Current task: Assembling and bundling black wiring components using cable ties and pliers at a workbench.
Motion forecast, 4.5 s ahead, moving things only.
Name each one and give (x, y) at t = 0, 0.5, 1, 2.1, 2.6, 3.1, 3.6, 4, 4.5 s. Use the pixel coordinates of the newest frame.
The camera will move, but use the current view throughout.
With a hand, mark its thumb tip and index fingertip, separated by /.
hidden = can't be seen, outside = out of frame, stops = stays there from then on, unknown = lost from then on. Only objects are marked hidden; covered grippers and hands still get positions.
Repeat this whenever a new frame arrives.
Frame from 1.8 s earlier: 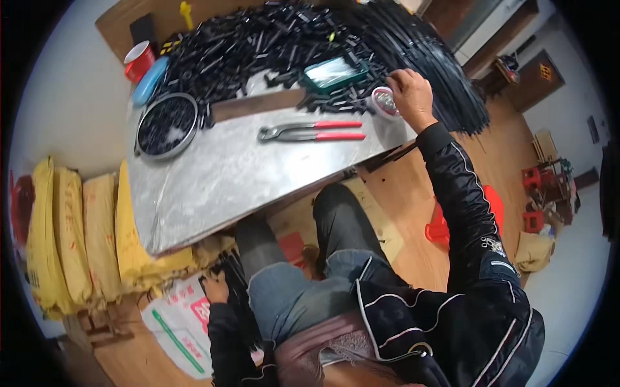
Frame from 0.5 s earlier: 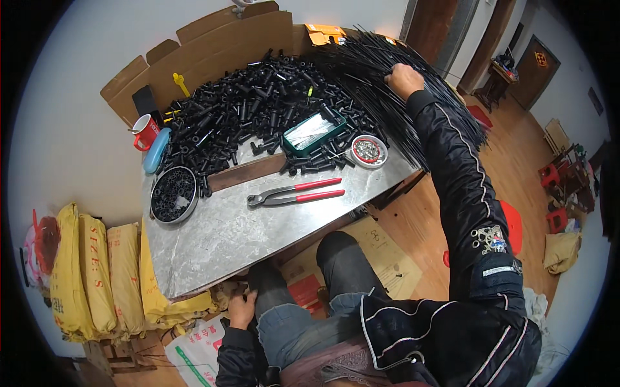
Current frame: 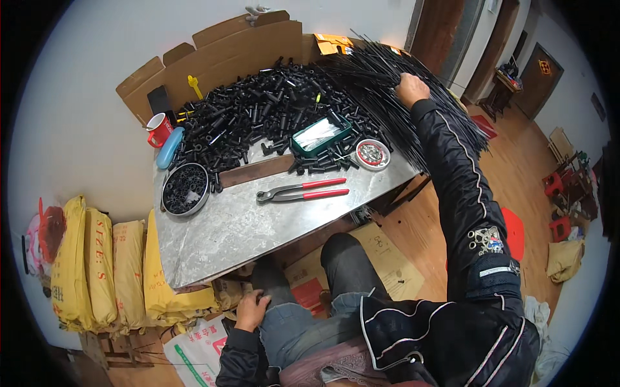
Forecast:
bundle of black umbrella ribs: hidden (389, 90) (383, 102) (202, 159) (156, 94) (194, 144) (246, 140) (277, 142) (270, 148)
single black umbrella rib: hidden hidden hidden hidden hidden hidden (398, 119) (390, 48) hidden
left hand: (268, 297)/(261, 291) (272, 299)/(265, 292) (274, 299)/(267, 291) (220, 156)/(267, 140) (133, 30)/(177, 38) (165, 78)/(187, 81) (232, 80)/(250, 82) (277, 93)/(292, 99) (245, 112)/(271, 107)
right hand: (402, 84)/(404, 83) (385, 95)/(397, 94) (383, 112)/(387, 109) (251, 167)/(257, 145) (197, 173)/(203, 172) (261, 174)/(256, 178) (401, 115)/(403, 117) (392, 60)/(396, 60) (282, 127)/(279, 108)

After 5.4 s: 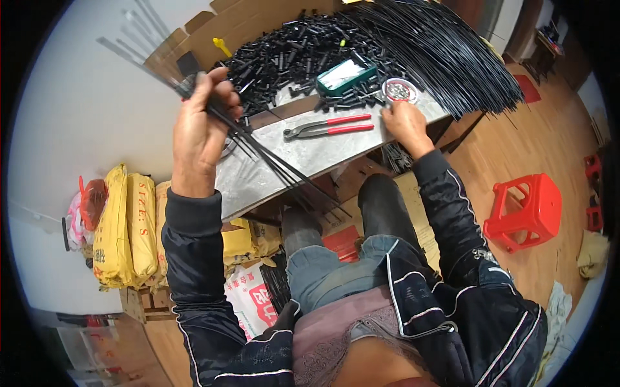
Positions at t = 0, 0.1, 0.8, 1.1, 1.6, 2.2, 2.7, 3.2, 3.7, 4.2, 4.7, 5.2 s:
bundle of black umbrella ribs: (225, 116) (221, 114) (237, 101) (237, 104) (249, 109) (292, 139) (279, 146) (276, 142) (278, 143) (277, 147) stops
thin silver wire: hidden hidden hidden hidden hidden hidden hidden (337, 78) (315, 48) (282, 99) stops
left hand: (201, 76)/(222, 72) (210, 79)/(227, 72) (226, 63)/(245, 65) (227, 63)/(246, 62) (248, 90)/(275, 90) (307, 151)/(319, 149) (257, 121)/(257, 105) (277, 113)/(284, 105) (278, 110)/(287, 103) (276, 110)/(286, 105) (277, 111)/(288, 106) (288, 114)/(297, 108)
right hand: (384, 109)/(394, 114) (389, 98)/(398, 102) (353, 51)/(356, 44) (334, 137)/(324, 119) (257, 110)/(250, 104) (275, 94)/(259, 87) (273, 154)/(265, 160) (340, 77)/(341, 73) (329, 58)/(330, 56) (302, 99)/(285, 93) stops

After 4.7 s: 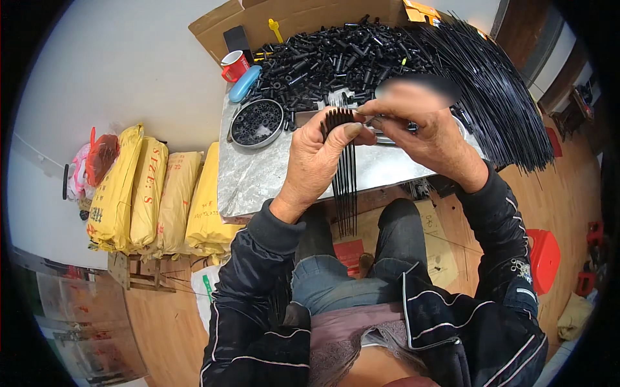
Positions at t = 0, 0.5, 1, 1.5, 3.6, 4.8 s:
thin silver wire: (360, 114) (365, 117) (361, 118) (354, 119) (320, 110) (405, 173)
left hand: (354, 125)/(363, 121) (366, 133)/(373, 127) (366, 145)/(369, 135) (363, 147)/(367, 138) (359, 195)/(344, 144) (361, 211)/(351, 157)
right hand: (381, 120)/(368, 109) (383, 120)/(373, 111) (380, 124)/(375, 125) (375, 122)/(372, 115) (333, 118)/(322, 107) (422, 96)/(424, 94)

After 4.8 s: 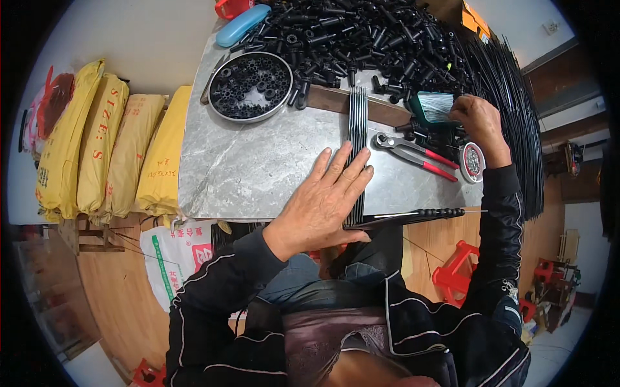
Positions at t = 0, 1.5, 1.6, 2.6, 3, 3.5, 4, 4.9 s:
thin silver wire: (431, 212) (458, 148) (458, 146) (460, 142) (461, 140) (462, 140) (454, 129) (479, 183)
thin silver wire: (448, 112) hidden hidden (368, 95) (367, 94) (368, 94) (363, 91) (369, 92)
right hand: (458, 115)/(460, 113) (393, 105)/(386, 99) (392, 105)/(386, 99) (389, 98)/(383, 93) (392, 100)/(386, 95) (389, 99)/(384, 94) (378, 95)/(376, 87) (400, 95)/(396, 92)

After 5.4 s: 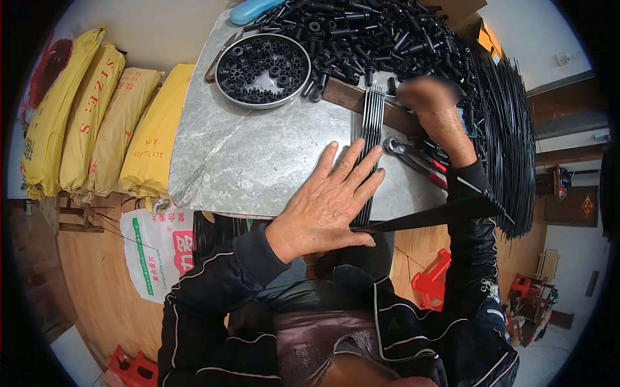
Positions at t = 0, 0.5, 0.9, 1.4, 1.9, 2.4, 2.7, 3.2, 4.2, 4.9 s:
bundle of black umbrella ribs: (366, 184) (365, 191) (364, 197) (366, 198) (367, 195) (368, 194) (369, 195) (367, 194) (354, 233) (368, 254)
thin silver wire: (486, 197) (451, 139) (457, 184) (451, 176) (460, 174) (464, 177) (467, 177) (463, 177) hidden hidden
thin silver wire: hidden hidden (455, 116) (388, 101) (380, 97) (380, 97) (377, 94) (379, 94) hidden hidden
left hand: (371, 239)/(381, 173) (369, 244)/(374, 178) (366, 250)/(378, 187) (367, 250)/(380, 188) (370, 248)/(376, 185) (370, 246)/(377, 184) (371, 247)/(379, 183) (371, 246)/(377, 181) (294, 203)/(296, 197) (358, 260)/(356, 261)
right hand: (410, 98)/(407, 93) (452, 99)/(452, 92) (461, 118)/(462, 116) (403, 104)/(400, 99) (393, 98)/(390, 95) (394, 97)/(392, 97) (388, 95)/(385, 89) (402, 100)/(398, 93) (368, 266)/(360, 264) (352, 320)/(350, 305)

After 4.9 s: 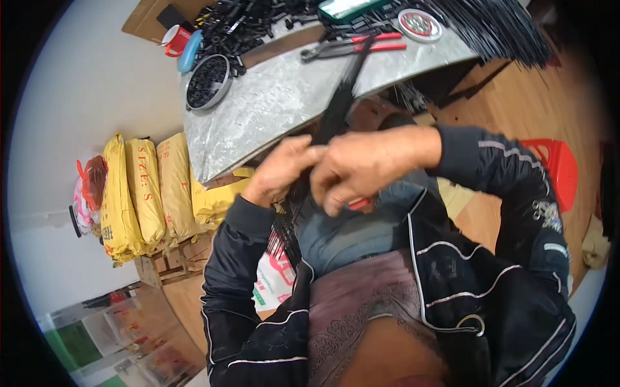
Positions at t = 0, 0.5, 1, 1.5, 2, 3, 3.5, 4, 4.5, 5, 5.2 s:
bundle of black umbrella ribs: (325, 140) (297, 77) (324, 145) (360, 139) (358, 180) (357, 180) (361, 180) (363, 168) (359, 149) (367, 152) (365, 153)
thin silver wire: hidden (291, 25) (300, 137) (355, 125) (337, 132) (344, 133) (360, 124) (366, 114) (364, 109) (373, 113) hidden
thin silver wire: hidden (295, 14) (309, 117) (368, 112) (349, 119) (345, 125) (357, 117) (364, 110) (362, 105) (371, 106) hidden
black plastic runner tube: hidden hidden hidden hidden hidden hidden hidden hidden hidden (254, 18) (277, 36)
left hand: (329, 152)/(336, 157) (317, 94)/(328, 91) (327, 161)/(336, 151) (348, 131)/(379, 143) (351, 137)/(357, 121) (350, 141)/(358, 136) (357, 143)/(358, 133) (263, 56)/(264, 51) (234, 19)/(227, 17) (262, 23)/(252, 19) (293, 30)/(293, 35)
right hand: (336, 207)/(332, 194) (355, 183)/(359, 166) (362, 224)/(357, 214) (363, 39)/(329, 61) (378, 106)/(374, 98) (378, 116)/(380, 115) (393, 161)/(375, 153) (352, 147)/(342, 149) (351, 139)/(341, 141) (359, 140)/(347, 144) (359, 136)/(351, 139)

